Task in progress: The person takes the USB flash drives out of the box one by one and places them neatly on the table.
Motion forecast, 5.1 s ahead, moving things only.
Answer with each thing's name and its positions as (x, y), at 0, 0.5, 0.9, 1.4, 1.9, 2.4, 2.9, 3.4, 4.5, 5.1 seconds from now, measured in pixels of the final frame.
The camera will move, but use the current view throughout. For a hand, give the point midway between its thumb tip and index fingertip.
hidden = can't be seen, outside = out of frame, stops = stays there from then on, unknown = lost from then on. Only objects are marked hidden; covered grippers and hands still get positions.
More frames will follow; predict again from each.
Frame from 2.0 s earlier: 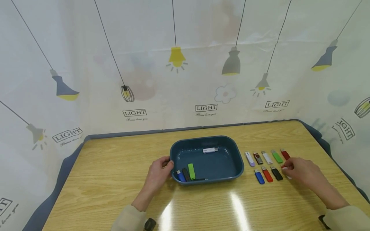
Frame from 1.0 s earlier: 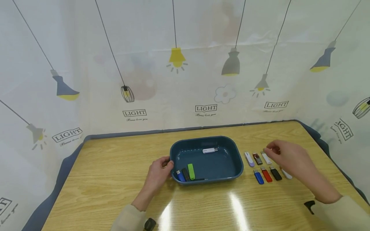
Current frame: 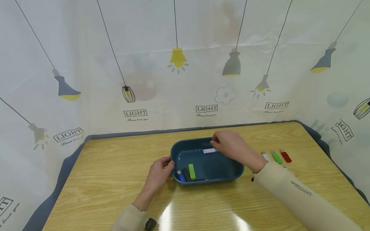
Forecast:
white and silver USB flash drive: (210, 151) (206, 151) (208, 157) (208, 156) (209, 155) (209, 157) (211, 152) (215, 152) (251, 152) (271, 154)
right hand: (211, 143) (208, 151) (208, 154) (210, 155) (210, 155) (210, 156) (210, 151) (213, 151) (246, 152) (265, 155)

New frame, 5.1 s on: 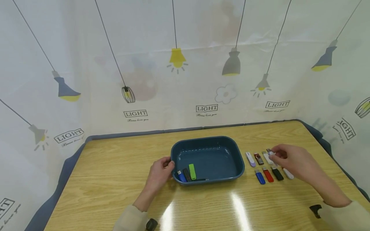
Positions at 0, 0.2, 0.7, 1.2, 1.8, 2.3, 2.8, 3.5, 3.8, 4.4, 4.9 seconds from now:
white and silver USB flash drive: (272, 153) (278, 155) (293, 161) (300, 170) stops
right hand: (265, 154) (271, 154) (286, 158) (291, 165) stops

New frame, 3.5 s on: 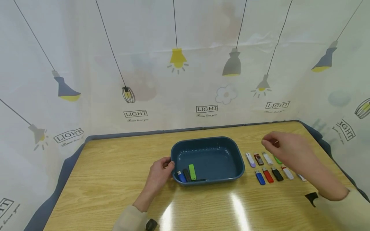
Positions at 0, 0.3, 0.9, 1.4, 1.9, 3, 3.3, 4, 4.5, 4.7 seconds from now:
green rectangular USB flash drive: (192, 172) (192, 172) (192, 172) (192, 172) (192, 172) (191, 163) (193, 161) (207, 158) (218, 154) (226, 153)
right hand: (259, 142) (236, 145) (203, 153) (194, 166) (193, 168) (194, 164) (194, 161) (204, 156) (217, 153) (224, 153)

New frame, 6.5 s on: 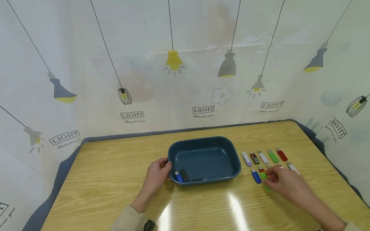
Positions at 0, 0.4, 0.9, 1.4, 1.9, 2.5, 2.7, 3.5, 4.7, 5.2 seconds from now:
green rectangular USB flash drive: (265, 182) (265, 189) (265, 194) stops
right hand: (261, 175) (259, 182) (258, 187) (258, 180) (225, 154) (193, 156) (188, 158) (184, 173) (183, 170) (186, 165)

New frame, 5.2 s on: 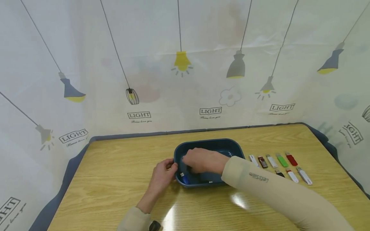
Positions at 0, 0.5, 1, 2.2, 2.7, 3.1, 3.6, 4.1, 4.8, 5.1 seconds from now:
black rectangular USB flash drive: (190, 169) (197, 162) (210, 161) (250, 169) (266, 177) (277, 184) (285, 193) (285, 198) stops
right hand: (191, 167) (199, 162) (211, 162) (244, 167) (260, 173) (270, 177) (277, 185) (277, 190) (278, 191) (277, 187)

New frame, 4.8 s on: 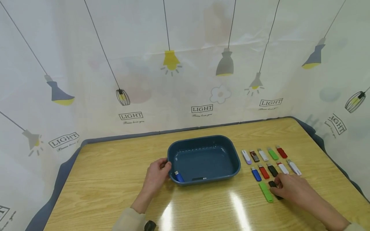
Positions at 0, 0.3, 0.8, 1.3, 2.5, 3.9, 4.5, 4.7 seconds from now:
right hand: (269, 184) (268, 180) (243, 159) (209, 153) (181, 166) (185, 170) stops

